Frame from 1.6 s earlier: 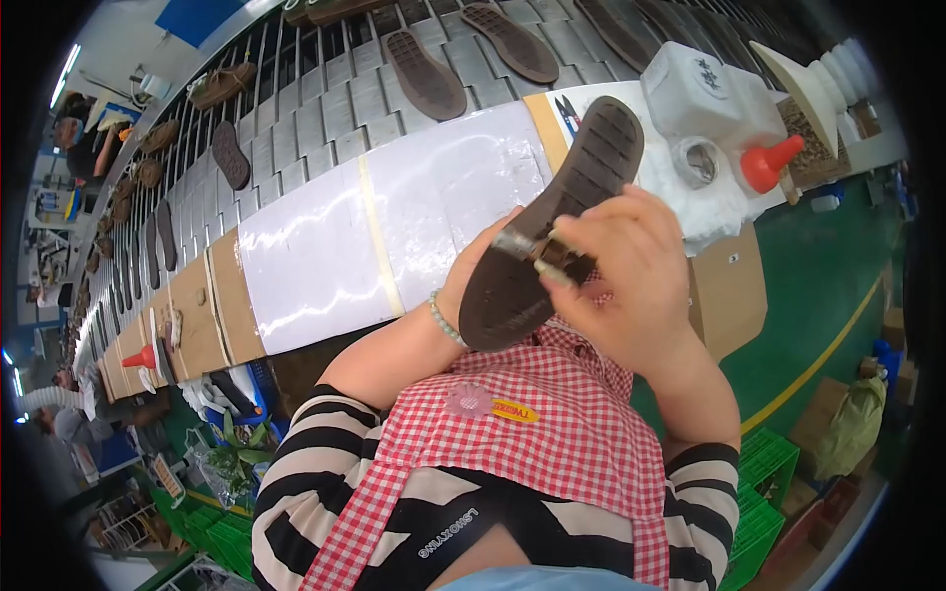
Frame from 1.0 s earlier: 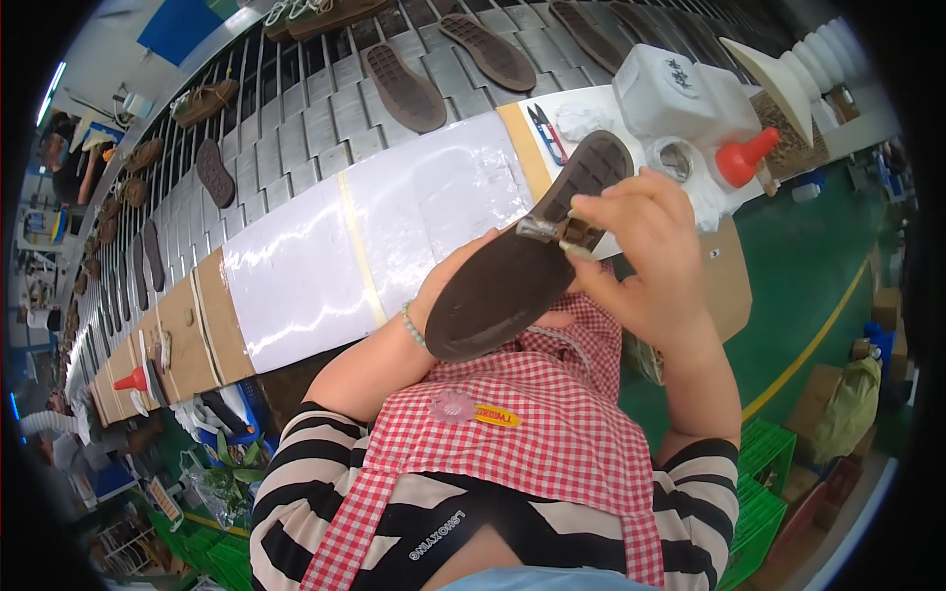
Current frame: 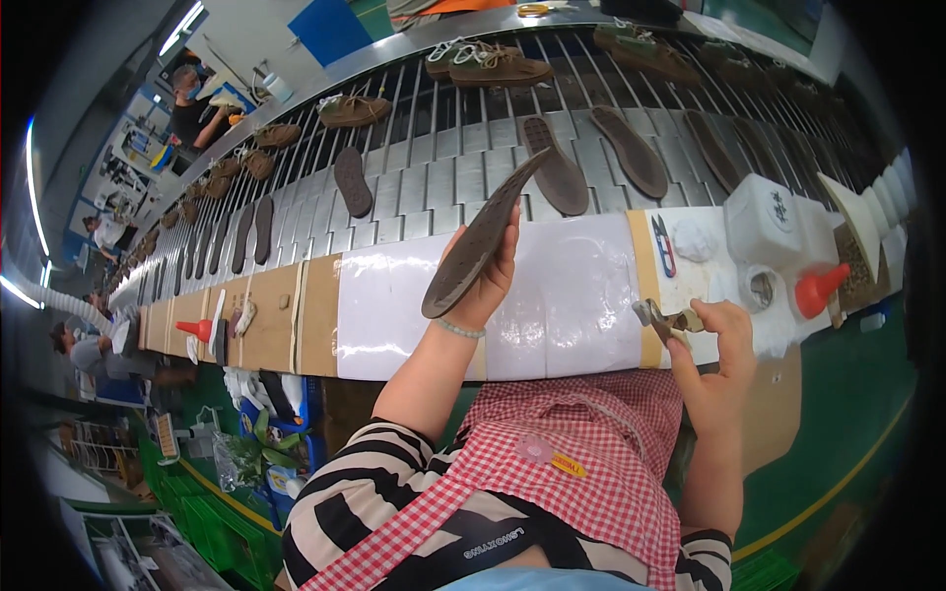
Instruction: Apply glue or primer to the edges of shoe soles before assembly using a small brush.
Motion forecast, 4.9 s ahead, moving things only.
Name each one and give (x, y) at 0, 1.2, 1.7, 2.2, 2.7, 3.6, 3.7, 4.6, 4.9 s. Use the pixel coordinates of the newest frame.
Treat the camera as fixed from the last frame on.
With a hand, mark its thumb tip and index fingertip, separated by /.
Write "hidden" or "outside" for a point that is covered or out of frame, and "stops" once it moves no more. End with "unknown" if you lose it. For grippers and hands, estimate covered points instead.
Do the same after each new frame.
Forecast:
small metal clip brush with taped handle: (667, 319) (691, 285) (773, 301) (769, 288) (779, 307) (661, 322) (651, 334) (579, 397) (572, 406)
brown rubber shoe sole: (482, 239) (489, 176) stops
brown rubber shoe sole: (352, 182) (351, 168) (441, 192) (532, 255) (576, 291) (627, 339) (629, 336) (615, 313) (619, 325)
left hand: (465, 221)/(502, 198) (341, 179)/(352, 169) (410, 188)/(466, 165) (492, 244)/(555, 234) (546, 273)/(591, 273) (597, 328)/(641, 348) (600, 323)/(646, 343) (599, 296)/(635, 296) (606, 301)/(647, 314)
right hand: (676, 348)/(696, 307) (691, 307)/(713, 274) (780, 318)/(793, 295) (772, 296)/(782, 271) (790, 318)/(800, 298) (692, 341)/(684, 305) (682, 354)/(675, 319) (610, 412)/(600, 388) (608, 423)/(595, 407)

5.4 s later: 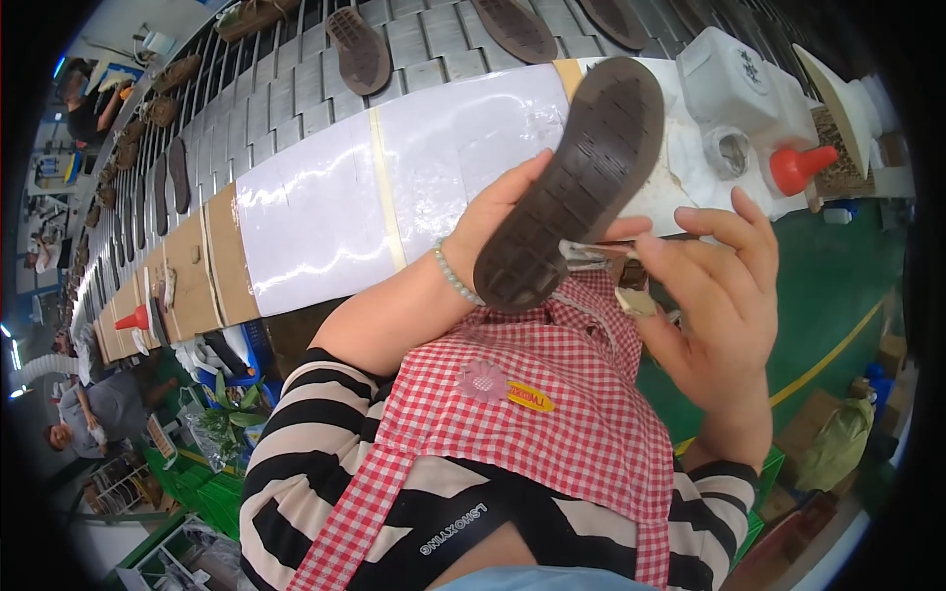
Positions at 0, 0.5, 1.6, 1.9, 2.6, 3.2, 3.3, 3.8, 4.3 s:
small metal clip brush with taped handle: (610, 267) (601, 253) (768, 159) (752, 158) (755, 184) (582, 205) (574, 208) (537, 265) (538, 294)
brown rubber shoe sole: (573, 185) (568, 170) (545, 129) (442, 108) (488, 180) (571, 167) (575, 170) (571, 174) (575, 206)
left hand: (547, 150)/(617, 161) (533, 134)/(611, 141) (505, 130)/(561, 115) (389, 82)/(445, 48) (423, 148)/(514, 147) (527, 134)/(607, 137) (528, 138)/(607, 140) (535, 138)/(600, 143) (561, 159)/(627, 170)
right hand: (649, 297)/(650, 246) (619, 288)/(645, 239) (775, 179)/(797, 158) (759, 170)/(776, 148) (767, 187)/(777, 175) (620, 232)/(622, 189) (610, 240)/(607, 195) (582, 282)/(567, 247) (586, 323)/(563, 312)

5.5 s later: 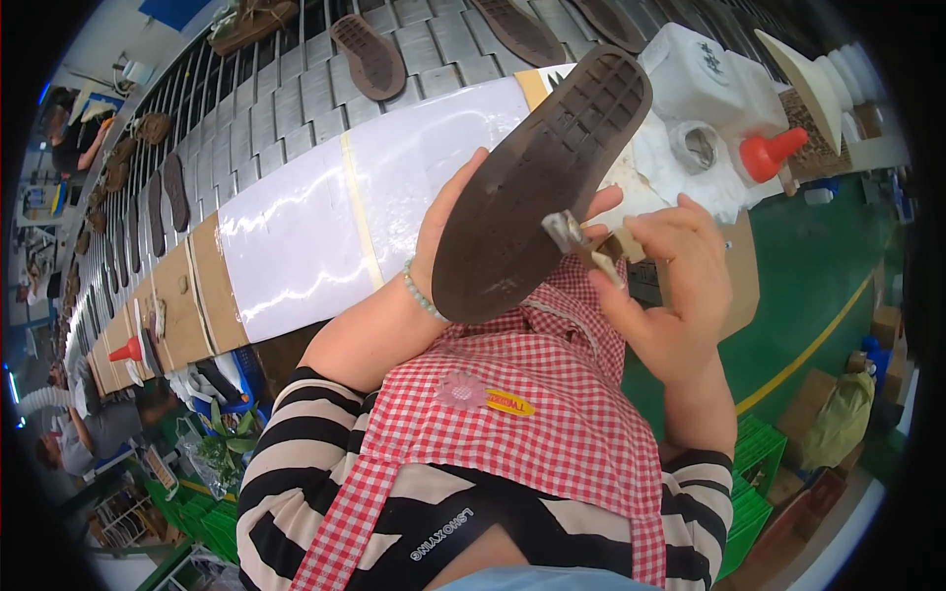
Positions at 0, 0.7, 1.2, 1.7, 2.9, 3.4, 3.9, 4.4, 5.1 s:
small metal clip brush with taped handle: (588, 245) (620, 217) (562, 227) (520, 248) (542, 200) (531, 182) (546, 147) (733, 145) (703, 149)
brown rubber shoe sole: (538, 185) (546, 200) (554, 210) (548, 194) (359, 134) (322, 97) stops
brown rubber shoe sole: (176, 192) (176, 192) (176, 192) (176, 192) (176, 192) (176, 192) (162, 178) (224, 132) (427, 174)
left hand: (488, 138)/(579, 140) (487, 164)/(574, 163) (508, 184)/(586, 187) (504, 164)/(580, 167) (319, 127)/(361, 101) (236, 141)/(222, 138) (186, 181)/(197, 167) (189, 159)/(253, 90) (369, 159)/(431, 131)
right hand: (593, 289)/(619, 241) (641, 242)/(673, 195) (581, 254)/(599, 201) (558, 275)/(555, 236) (553, 219)/(566, 172) (546, 206)/(548, 161) (569, 172)/(575, 124) (742, 161)/(752, 129) (711, 159)/(717, 134)

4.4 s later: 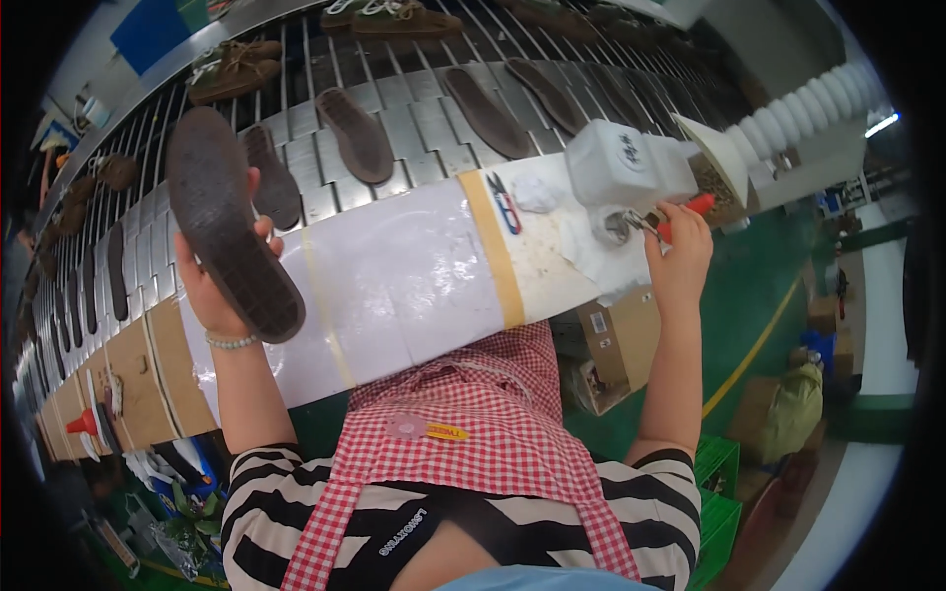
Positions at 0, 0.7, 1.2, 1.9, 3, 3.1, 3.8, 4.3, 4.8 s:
small metal clip brush with taped handle: (640, 223) (615, 226) (616, 248) (482, 339) (477, 398) (483, 393) (487, 383) (513, 346) (543, 309)
brown rubber shoe sole: (229, 225) (383, 273) (456, 305) (471, 319) (469, 324) (468, 324) (461, 311) (472, 323) (476, 321)
left hand: (173, 233)/(234, 172) (335, 252)/(387, 227) (422, 277)/(477, 269) (435, 300)/(495, 304) (440, 273)/(503, 281) (437, 271)/(503, 279) (423, 261)/(496, 260) (431, 279)/(504, 277) (427, 287)/(498, 290)
right hand: (648, 234)/(658, 208) (622, 233)/(627, 211) (625, 271)/(641, 233) (516, 346)/(503, 321) (520, 403)/(496, 391) (525, 396)/(504, 379) (501, 404)/(517, 366) (523, 365)/(543, 330) (554, 330)/(581, 296)

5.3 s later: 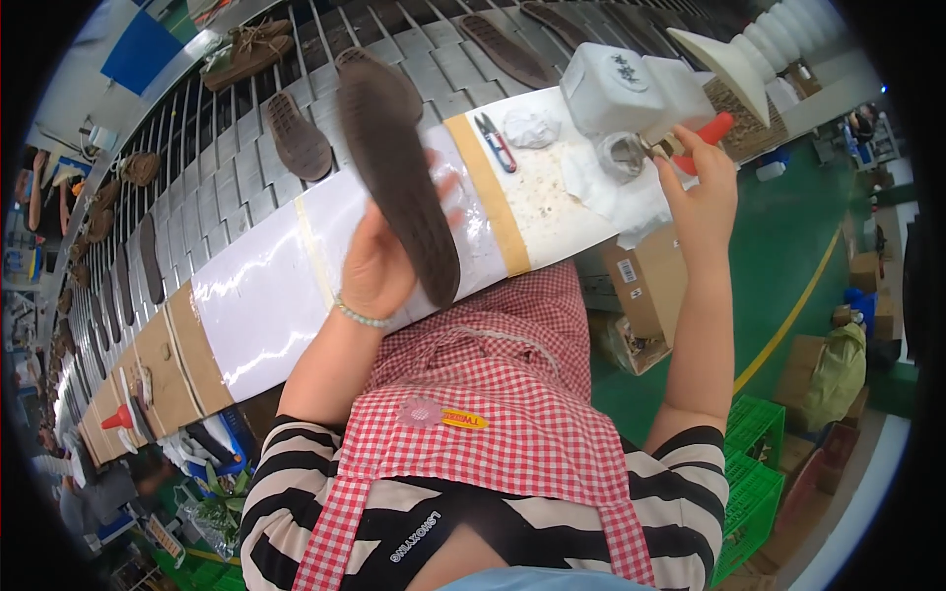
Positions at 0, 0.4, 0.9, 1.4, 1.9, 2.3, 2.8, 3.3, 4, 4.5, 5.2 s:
small metal clip brush with taped handle: (655, 148) (632, 154) (679, 169) (454, 254) (434, 291) (430, 328) (493, 289) (500, 268) (538, 222) (459, 273) (502, 212)
brown rubber shoe sole: (399, 177) (369, 240) (390, 242) (435, 219) (441, 226) (444, 244) (451, 246) (422, 224) (450, 231) (450, 240) (480, 247)
left hand: (360, 190)/(412, 150) (296, 218)/(358, 195) (353, 217)/(431, 208) (416, 202)/(479, 186) (425, 207)/(480, 194) (430, 214)/(481, 202) (435, 213)/(500, 208) (396, 195)/(482, 179) (401, 216)/(476, 195) (432, 228)/(483, 211) (460, 260)/(495, 243)
right hand: (659, 163)/(677, 137) (635, 164)/(641, 138) (683, 170)/(686, 157) (492, 270)/(479, 225) (475, 300)/(452, 268) (479, 329)/(452, 319) (536, 309)/(502, 287) (512, 302)/(525, 254) (552, 248)/(571, 203) (490, 294)/(480, 250) (506, 231)/(515, 182)

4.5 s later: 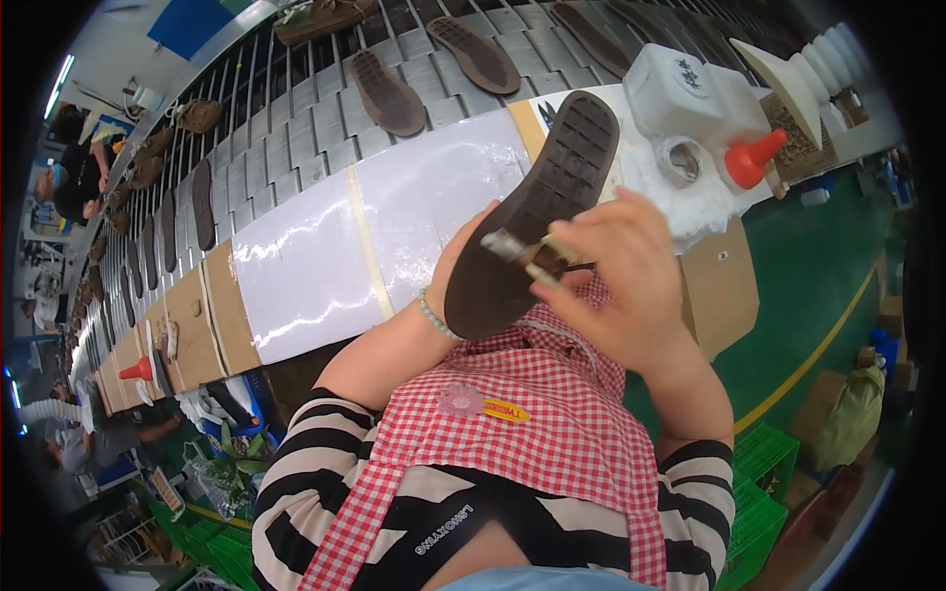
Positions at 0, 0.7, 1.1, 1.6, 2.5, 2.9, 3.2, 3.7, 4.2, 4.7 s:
small metal clip brush with taped handle: (532, 254) (580, 198) (602, 182) (497, 239) (737, 179) (744, 175) (727, 172) (759, 181) (640, 195) (598, 262)
brown rubber shoe sole: (535, 216) (555, 228) (504, 209) (327, 176) (285, 133) stops
brown rubber shoe sole: (203, 204) (203, 204) (203, 204) (203, 204) (205, 167) (291, 103) (380, 108) (519, 196) (576, 233) (577, 224)
left hand: (505, 207)/(558, 196) (529, 243)/(562, 231) (420, 177)/(497, 172) (297, 168)/(340, 143) (199, 190)/(215, 183) (250, 147)/(317, 99) (314, 149)/(381, 108) (474, 184)/(532, 170) (531, 231)/(591, 241) (531, 224)/(593, 235)
right hand: (558, 280)/(559, 232) (581, 218)/(596, 170) (584, 200)/(612, 152) (507, 245)/(507, 217) (743, 205)/(758, 177) (752, 186)/(760, 161) (732, 181)/(736, 153) (770, 192)/(776, 170) (681, 225)/(677, 169) (640, 282)/(626, 240)

